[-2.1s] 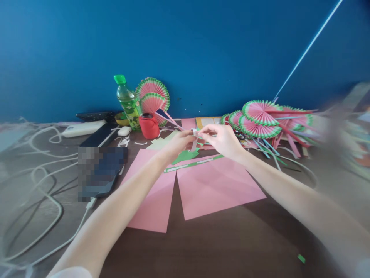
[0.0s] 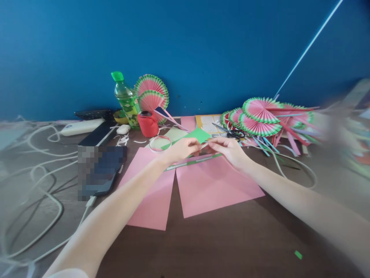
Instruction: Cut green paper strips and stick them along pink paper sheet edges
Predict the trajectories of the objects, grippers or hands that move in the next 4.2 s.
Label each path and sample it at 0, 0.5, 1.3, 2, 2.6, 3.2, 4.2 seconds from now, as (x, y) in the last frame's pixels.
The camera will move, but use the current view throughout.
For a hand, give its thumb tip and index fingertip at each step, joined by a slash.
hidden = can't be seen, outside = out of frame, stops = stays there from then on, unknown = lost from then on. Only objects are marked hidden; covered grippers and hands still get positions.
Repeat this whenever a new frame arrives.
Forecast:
narrow green paper strip: (194, 161) (194, 161) (178, 171) stops
short piece of white tape: (205, 145) (204, 147) (199, 156) hidden hidden hidden hidden
left hand: (201, 147)/(199, 152) (193, 163)/(190, 155) (190, 162)/(192, 160) (198, 156)/(198, 163) (201, 157)/(199, 163) stops
right hand: (208, 145)/(205, 147) (211, 148)/(210, 150) (210, 159)/(207, 158) (210, 153)/(209, 154) (210, 153)/(208, 155) (207, 155)/(207, 155) (205, 157)/(210, 157)

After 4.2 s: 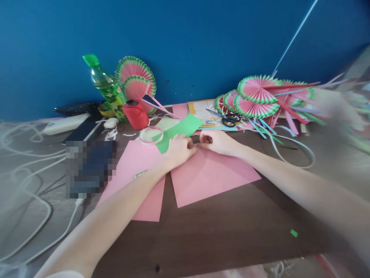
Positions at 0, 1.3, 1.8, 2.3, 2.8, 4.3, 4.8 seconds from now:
left hand: (195, 147)/(190, 152) (193, 147)/(190, 146) (189, 151)/(191, 153) (182, 145)/(183, 147) (153, 124)/(157, 126) (190, 150)/(191, 152) (191, 149)/(190, 152)

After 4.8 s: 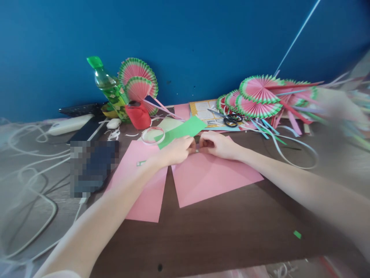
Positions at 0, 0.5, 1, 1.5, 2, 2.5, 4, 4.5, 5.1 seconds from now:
narrow green paper strip: (170, 158) (170, 159) (169, 159) (169, 159) (171, 159) (171, 159) (184, 180) (180, 179) (180, 178)
left hand: (193, 149)/(192, 152) (180, 136)/(178, 137) (154, 125)/(155, 124) (164, 125)/(168, 121) (193, 153)/(194, 153) (194, 153)/(193, 152) (194, 143)/(193, 147) (147, 122)/(150, 119) (197, 142)/(198, 145)
right hand: (200, 150)/(203, 149) (201, 150)/(203, 150) (201, 150)/(202, 149) (201, 150)/(199, 149) (201, 152)/(202, 151) (200, 152)/(200, 151) (201, 143)/(200, 144) stops

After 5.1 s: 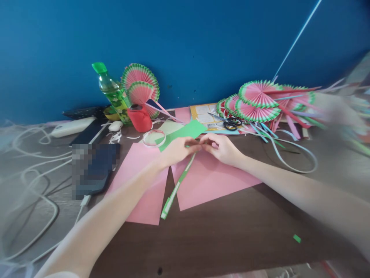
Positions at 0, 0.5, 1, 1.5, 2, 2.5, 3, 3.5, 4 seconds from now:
narrow green paper strip: (180, 181) (183, 176) (188, 180) stops

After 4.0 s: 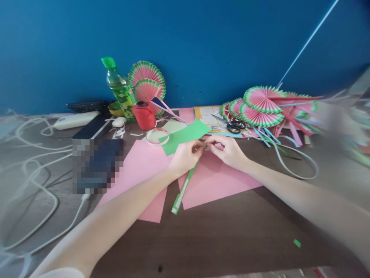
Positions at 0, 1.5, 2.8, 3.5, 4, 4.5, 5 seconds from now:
narrow green paper strip: (188, 178) (190, 166) (199, 149) (200, 148) (200, 148) (197, 150) (193, 152)
left hand: (201, 149)/(206, 150) (203, 144)/(199, 140) (201, 147)/(209, 148) (199, 150)/(206, 151) (199, 150)/(207, 151) (201, 147)/(206, 149) (197, 143)/(203, 142)
right hand: (208, 145)/(206, 148) (206, 139)/(208, 145) (208, 144)/(205, 145) (208, 147)/(204, 149) (209, 146)/(206, 147) (227, 127)/(226, 128) (239, 121)/(236, 123)

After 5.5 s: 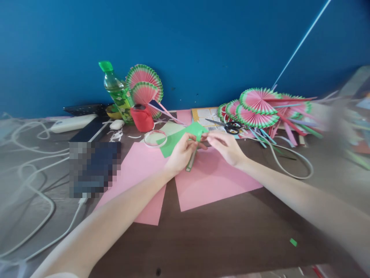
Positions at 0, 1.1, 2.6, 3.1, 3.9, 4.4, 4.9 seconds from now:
narrow green paper strip: (194, 154) (203, 139) (202, 141) (206, 138) (205, 138) stops
white tape backing strip: hidden hidden hidden (192, 137) (155, 131) (153, 134) (153, 134)
left hand: (200, 142)/(196, 143) (198, 146)/(200, 148) (198, 146)/(198, 150) (186, 137)/(188, 139) (149, 130)/(155, 130) (184, 149)/(194, 145) (189, 151)/(191, 154)
right hand: (209, 138)/(206, 145) (205, 143)/(205, 144) (205, 145)/(207, 151) (207, 140)/(208, 145) (206, 140)/(207, 143) (208, 143)/(205, 142) (216, 134)/(212, 140)

